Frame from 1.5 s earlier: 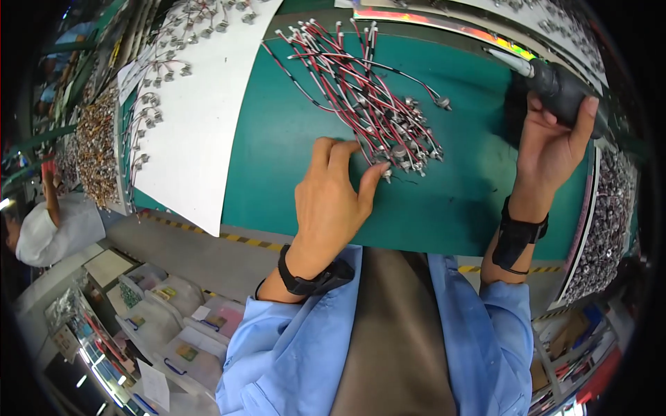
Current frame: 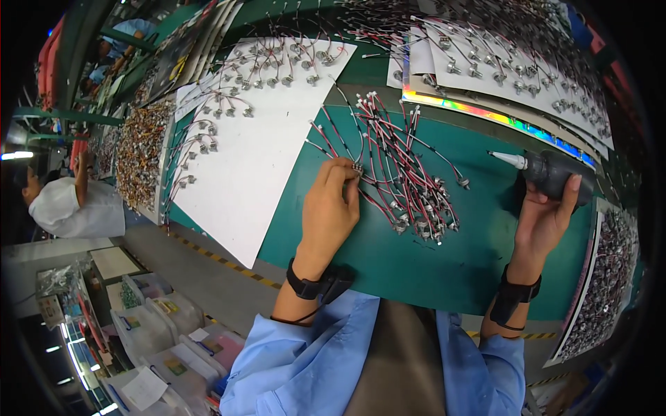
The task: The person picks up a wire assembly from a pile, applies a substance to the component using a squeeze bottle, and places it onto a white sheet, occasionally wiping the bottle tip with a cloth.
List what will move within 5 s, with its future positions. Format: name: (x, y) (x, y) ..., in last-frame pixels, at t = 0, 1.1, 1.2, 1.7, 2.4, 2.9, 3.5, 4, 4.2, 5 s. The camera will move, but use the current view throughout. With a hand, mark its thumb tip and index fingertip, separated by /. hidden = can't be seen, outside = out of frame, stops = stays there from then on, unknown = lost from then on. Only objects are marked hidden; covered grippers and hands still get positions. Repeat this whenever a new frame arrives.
black squeeze bottle: (552, 174) (546, 171) (547, 173) (536, 196) (517, 206) (515, 207) (517, 209) (518, 210) (519, 210) (539, 187)
red and white wire assembly: (359, 130) (360, 120) (352, 101) (396, 111) (406, 119) stops
left hand: (353, 182)/(352, 176) (367, 174)/(365, 161) (370, 156)/(369, 142) (409, 170)/(412, 155) (414, 181)/(417, 167) stops
right hand: (578, 181)/(570, 165) (572, 178)/(563, 162) (574, 178)/(565, 159) (560, 216)/(556, 166) (518, 234)/(540, 171) (512, 235)/(540, 172) unknown

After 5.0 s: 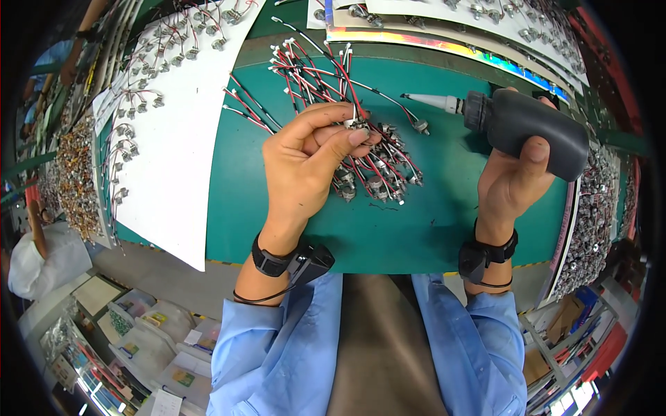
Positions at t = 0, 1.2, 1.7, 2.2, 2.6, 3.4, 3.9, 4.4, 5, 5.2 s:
black squeeze bottle: (522, 127) (512, 162) (528, 107) (519, 98) (510, 94) (517, 97) stops
red and white wire assembly: (333, 62) (333, 63) (317, 58) (78, 239) (93, 228) (104, 198) (113, 200) (109, 204) stops
left hand: (354, 132)/(352, 112) (352, 134)/(353, 117) (360, 138)/(360, 120) (144, 228)/(132, 222) (137, 218)/(132, 216) (131, 186)/(127, 189) (140, 177)/(135, 180) (332, 184)/(323, 173) (357, 198)/(342, 175) (333, 193)/(325, 172)
right hand: (539, 144)/(541, 97) (508, 205)/(540, 114) (558, 119)/(547, 107) (546, 102)/(531, 92) (538, 94)/(523, 85) (542, 96)/(520, 80) (543, 98)/(524, 83) (549, 98)/(531, 84) (550, 101)/(532, 88) (549, 103)/(533, 90)

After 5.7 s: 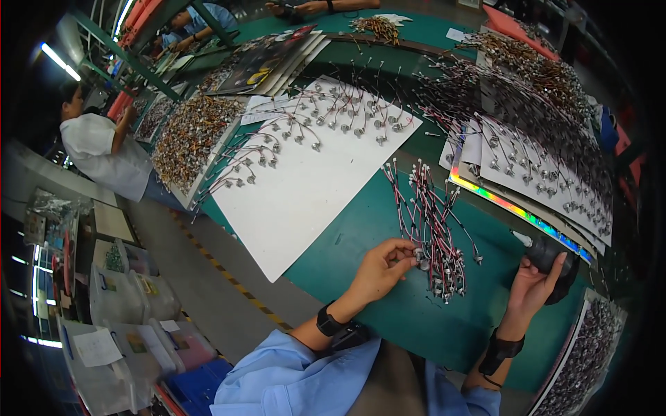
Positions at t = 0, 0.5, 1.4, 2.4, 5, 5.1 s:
black squeeze bottle: (544, 253) (546, 255) (549, 257) (544, 255) (521, 245) (522, 245)
red and white wire assembly: (404, 211) (418, 213) (390, 100) (434, 178) (453, 180) (453, 180)
left hand: (414, 265)/(416, 246) (432, 274)/(435, 256) (386, 153)/(392, 139) (439, 211)/(445, 204) (444, 226)/(447, 215) (444, 226)/(447, 214)
right hand: (563, 257)/(558, 247) (565, 258)/(558, 251) (567, 260)/(560, 251) (561, 259)/(553, 250) (518, 259)/(542, 219) (518, 259)/(544, 219)

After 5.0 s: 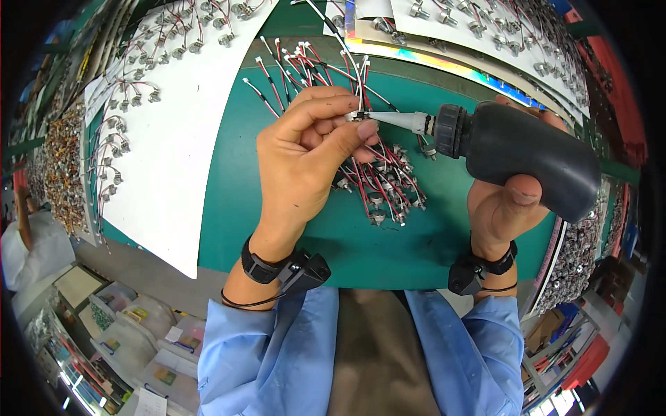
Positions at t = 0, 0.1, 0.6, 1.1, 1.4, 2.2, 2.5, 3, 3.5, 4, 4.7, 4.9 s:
black squeeze bottle: (518, 151) (519, 151) (520, 151) (522, 152) (525, 153) (532, 128) (523, 138) (527, 138) (554, 157) (584, 168) (571, 176) (563, 171)
red and white wire assembly: (344, 49) (345, 48) (345, 48) (346, 48) (347, 48) (307, 40) (88, 108) (136, 74) (134, 65) stops
black wiping cloth: (494, 161) (494, 161) (494, 161) (494, 161) (494, 161) (494, 161) (494, 161) (494, 161) (494, 161) (511, 152) (505, 172) (500, 173)
right hand: (527, 195)/(539, 99) (527, 195)/(541, 99) (531, 193)/(545, 101) (531, 193)/(547, 103) (534, 192)/(551, 105) (548, 136)/(543, 108) (544, 143)/(534, 128) (547, 142)/(539, 130) (574, 160)/(565, 144) (598, 182)/(590, 169) (587, 184)/(579, 168) (582, 177)/(569, 155)

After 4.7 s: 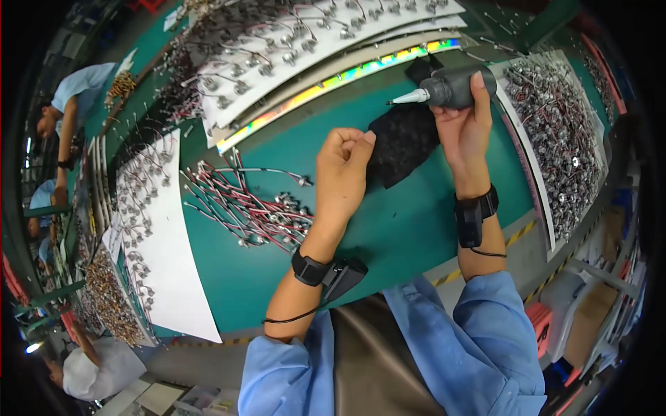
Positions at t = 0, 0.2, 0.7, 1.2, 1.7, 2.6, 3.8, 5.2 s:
black squeeze bottle: (456, 87) (444, 92) (431, 99) (431, 102) (449, 90) (397, 118) (300, 184) hidden
red and white wire assembly: hidden hidden hidden hidden hidden (212, 223) (211, 182) (217, 183)
black wiping cloth: (402, 141) (394, 146) (393, 150) (395, 149) (392, 141) (289, 147) stops
left hand: (370, 134)/(366, 142) (357, 141)/(357, 147) (357, 149)/(358, 144) (376, 158)/(362, 138) (368, 154)/(361, 137) (242, 255)/(234, 247) (239, 216)/(235, 206) (244, 218)/(239, 209)
right hand: (480, 76)/(459, 71) (466, 77)/(441, 70) (438, 88)/(425, 80) (436, 92)/(425, 84) (462, 73)/(448, 77) (415, 99)/(396, 98) (288, 223)/(312, 123) unknown

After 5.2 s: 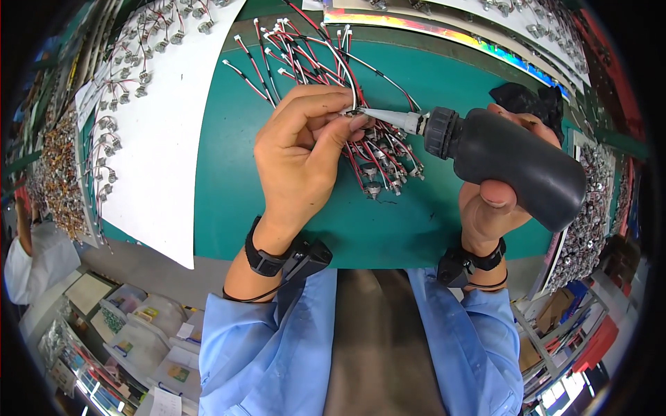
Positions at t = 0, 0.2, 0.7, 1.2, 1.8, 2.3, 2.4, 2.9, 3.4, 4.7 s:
black squeeze bottle: hidden (504, 158) (508, 160) (507, 157) (522, 119) (511, 139) (509, 141) (511, 114) (537, 113) (545, 106)
red and white wire assembly: (333, 50) (334, 49) (334, 49) (335, 48) (329, 53) (334, 58) (335, 60) (340, 59) (124, 45) (142, 55)
left hand: (344, 120)/(349, 103) (346, 120)/(350, 105) (344, 119)/(348, 103) (345, 120)/(349, 104) (348, 122)/(344, 99) (349, 122)/(346, 99) (349, 125)/(345, 102) (351, 122)/(347, 99) (137, 85)/(130, 79) (430, 122)/(423, 109)

